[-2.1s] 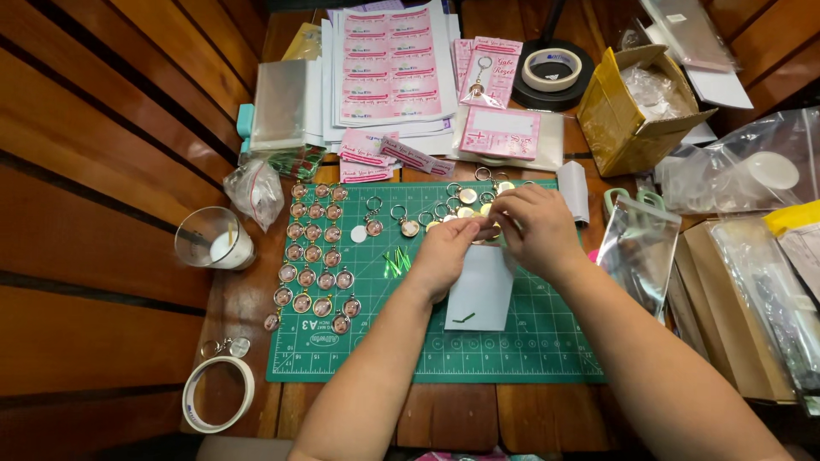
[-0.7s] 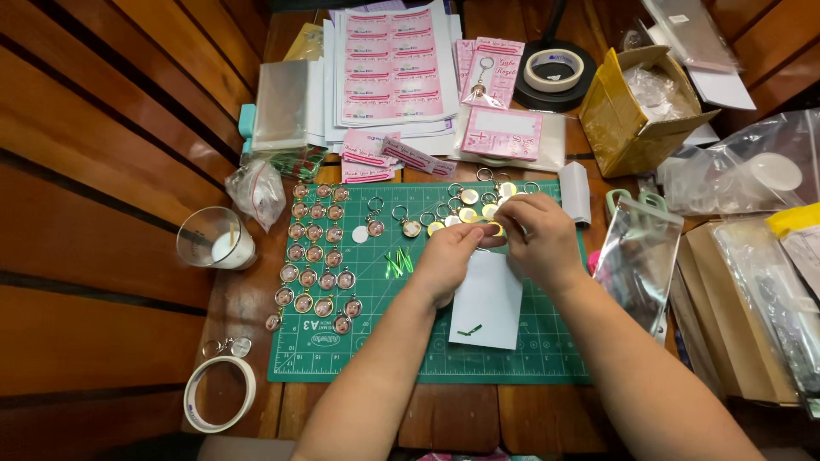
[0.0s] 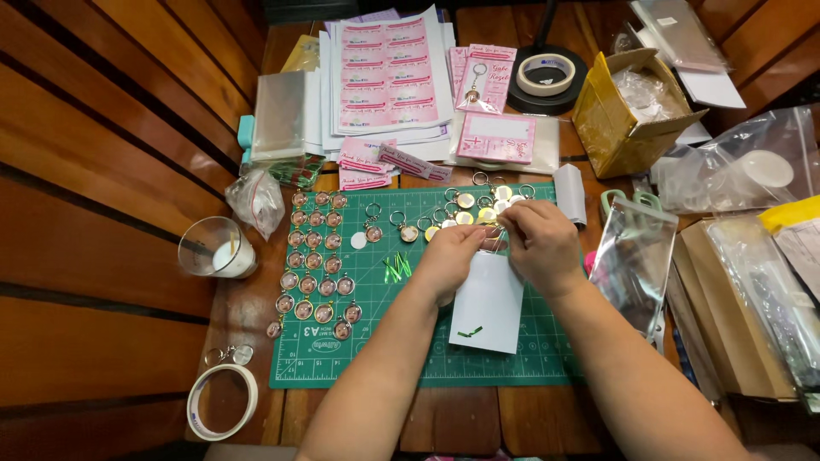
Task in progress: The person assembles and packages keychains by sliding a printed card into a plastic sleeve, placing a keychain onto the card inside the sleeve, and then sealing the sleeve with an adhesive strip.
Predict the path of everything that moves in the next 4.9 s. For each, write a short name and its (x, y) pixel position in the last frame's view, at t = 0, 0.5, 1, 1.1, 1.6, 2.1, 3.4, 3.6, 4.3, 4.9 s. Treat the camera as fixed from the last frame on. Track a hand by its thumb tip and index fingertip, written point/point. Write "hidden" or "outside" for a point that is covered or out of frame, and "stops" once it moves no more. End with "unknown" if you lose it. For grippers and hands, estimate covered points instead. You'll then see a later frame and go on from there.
pink keychain card in clear plastic sleeve: (487, 298) (470, 296) (469, 299) (471, 299) (479, 290) (481, 285) (492, 279) (493, 280) (498, 287) (503, 286)
thin adhesive backing strip: (498, 236) (571, 160) hidden hidden hidden hidden hidden hidden hidden hidden
left hand: (487, 232)/(498, 230) (461, 231)/(475, 227) (454, 234)/(473, 230) (455, 232)/(474, 229) (459, 224)/(477, 217) (468, 240)/(477, 236) (469, 235)/(480, 231) (468, 235)/(479, 232) (468, 240)/(480, 234) (461, 238)/(473, 228)
right hand: (503, 214)/(505, 221) (584, 164)/(586, 163) (585, 200)/(564, 190) (604, 192)/(573, 167) (561, 203)/(549, 198) (499, 239)/(501, 239) (506, 233)/(502, 228) (506, 234)/(502, 229) (507, 238)/(502, 230) (514, 236)/(506, 228)

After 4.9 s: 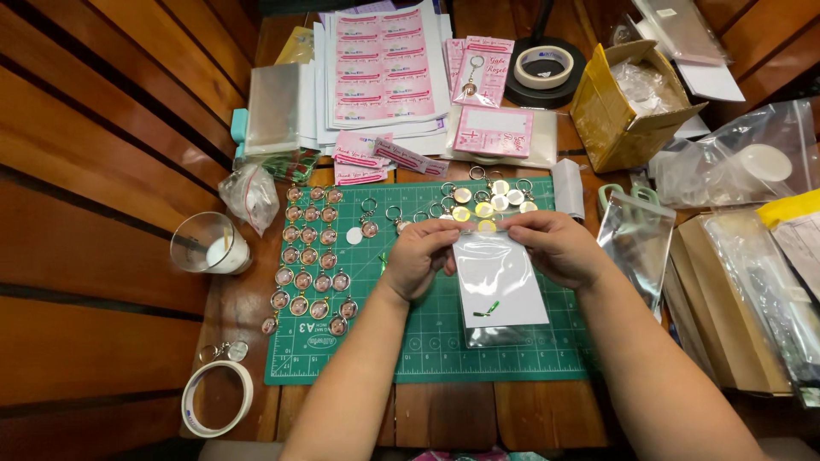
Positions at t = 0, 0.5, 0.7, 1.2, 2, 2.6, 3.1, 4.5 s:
pink keychain card in clear plastic sleeve: (498, 282) (495, 285) (497, 288) (489, 267) (482, 255) (489, 212) (480, 254) (490, 286)
left hand: (457, 234)/(469, 223) (448, 242)/(460, 238) (447, 239)/(456, 245) (473, 253)/(450, 239) (475, 228)/(469, 220) (420, 200)/(455, 230) (472, 249)/(469, 219) (451, 225)/(463, 232)
right hand: (510, 231)/(501, 223) (517, 234)/(509, 226) (518, 234)/(510, 233) (504, 242)/(515, 229) (499, 218)/(499, 217) (526, 210)/(518, 206) (519, 219)/(517, 196) (497, 240)/(486, 228)

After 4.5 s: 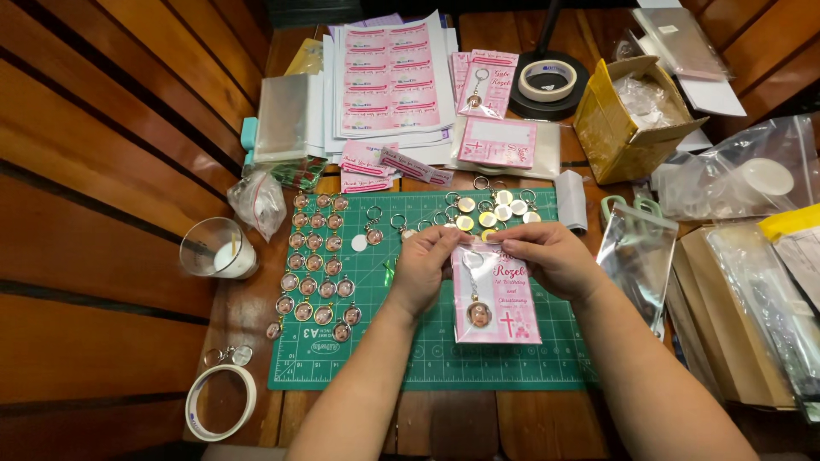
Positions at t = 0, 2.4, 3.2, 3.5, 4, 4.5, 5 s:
pink keychain card in clear plastic sleeve: (495, 293) (460, 297) stops
folded pink thank-you label: (413, 165) (404, 170) (384, 162) (387, 162) (392, 144) (385, 201) (409, 203)
left hand: (456, 232)/(468, 240) (178, 356)/(206, 362) (368, 318)/(361, 302) (366, 317)/(359, 301) (363, 316)/(358, 301) (394, 220)/(388, 214) (417, 213)/(420, 212)
right hand: (502, 248)/(491, 236) (440, 181)/(435, 175) (419, 156)/(421, 161) (422, 163)/(421, 164) (416, 140)/(416, 146) (407, 200)/(406, 203) (412, 252)/(418, 203)

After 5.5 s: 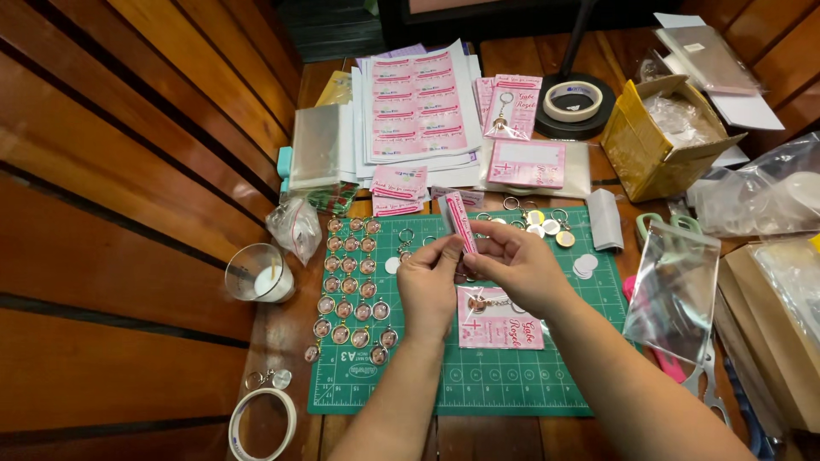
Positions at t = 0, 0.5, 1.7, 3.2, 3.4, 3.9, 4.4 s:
folded pink thank-you label: (460, 225) (500, 219) (611, 321) (553, 348) (563, 330) (563, 308) (564, 305)
folded pink thank-you label: (450, 220) (453, 224) (466, 191) stops
left hand: (464, 235)/(466, 236) (445, 222)/(448, 223) (497, 259)/(495, 261) (544, 328)/(538, 324) (554, 306)/(546, 295) (543, 274)/(542, 272) (542, 273)/(540, 269)
right hand: (463, 262)/(461, 225) (513, 240)/(502, 214) (616, 339)/(615, 329) (545, 316)/(547, 307) (550, 289)/(550, 281) (548, 270)/(547, 269) (546, 267)/(546, 270)

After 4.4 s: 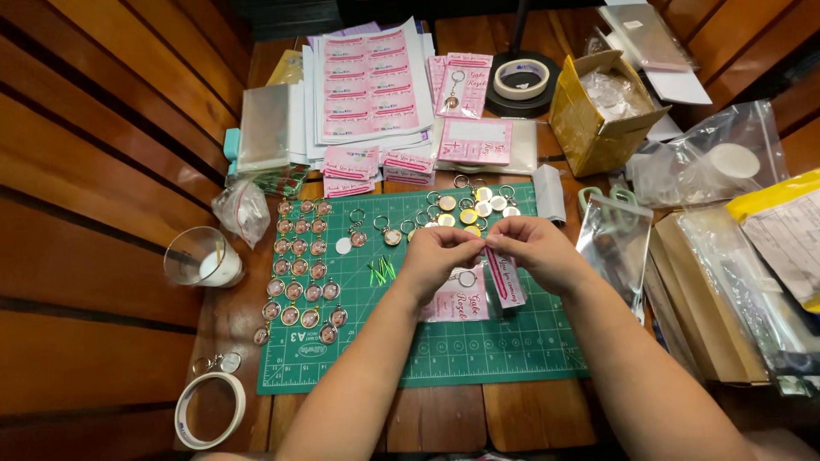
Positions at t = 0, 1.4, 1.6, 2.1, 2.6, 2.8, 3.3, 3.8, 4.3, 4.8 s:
folded pink thank-you label: (505, 277) (511, 274) (510, 274) (511, 275) (509, 275) (509, 275) (498, 267) (496, 252) (488, 240) (493, 267)
left hand: (483, 246)/(482, 242) (485, 246)/(482, 239) (484, 246)/(483, 240) (483, 247)/(482, 242) (482, 245)/(481, 242) (480, 242)/(479, 241) (475, 232)/(474, 232) (470, 223)/(472, 226) (475, 228)/(474, 230) (477, 234)/(475, 231)
right hand: (488, 240)/(489, 243) (485, 243)/(487, 244) (486, 243)/(487, 243) (485, 244)/(487, 244) (482, 243)/(485, 243) (482, 239)/(483, 228) (481, 225)/(479, 228) (479, 242)/(482, 224) (477, 244)/(481, 223) (476, 234)/(478, 228)

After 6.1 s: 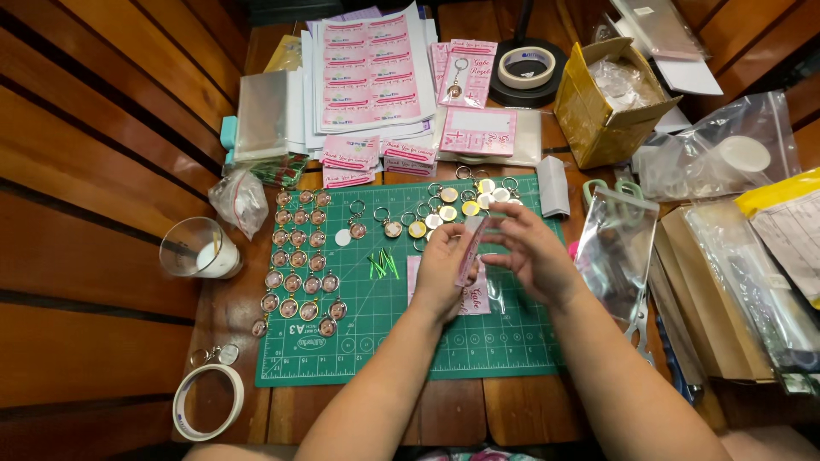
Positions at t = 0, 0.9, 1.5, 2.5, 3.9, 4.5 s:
folded pink thank-you label: (470, 250) (515, 240) (547, 264) (512, 276) stops
left hand: (465, 232)/(466, 230) (497, 261)/(481, 234) (488, 301)/(488, 274) stops
right hand: (501, 226)/(489, 209) (513, 232)/(529, 208) (534, 264)/(543, 235) (505, 267)/(503, 249) stops

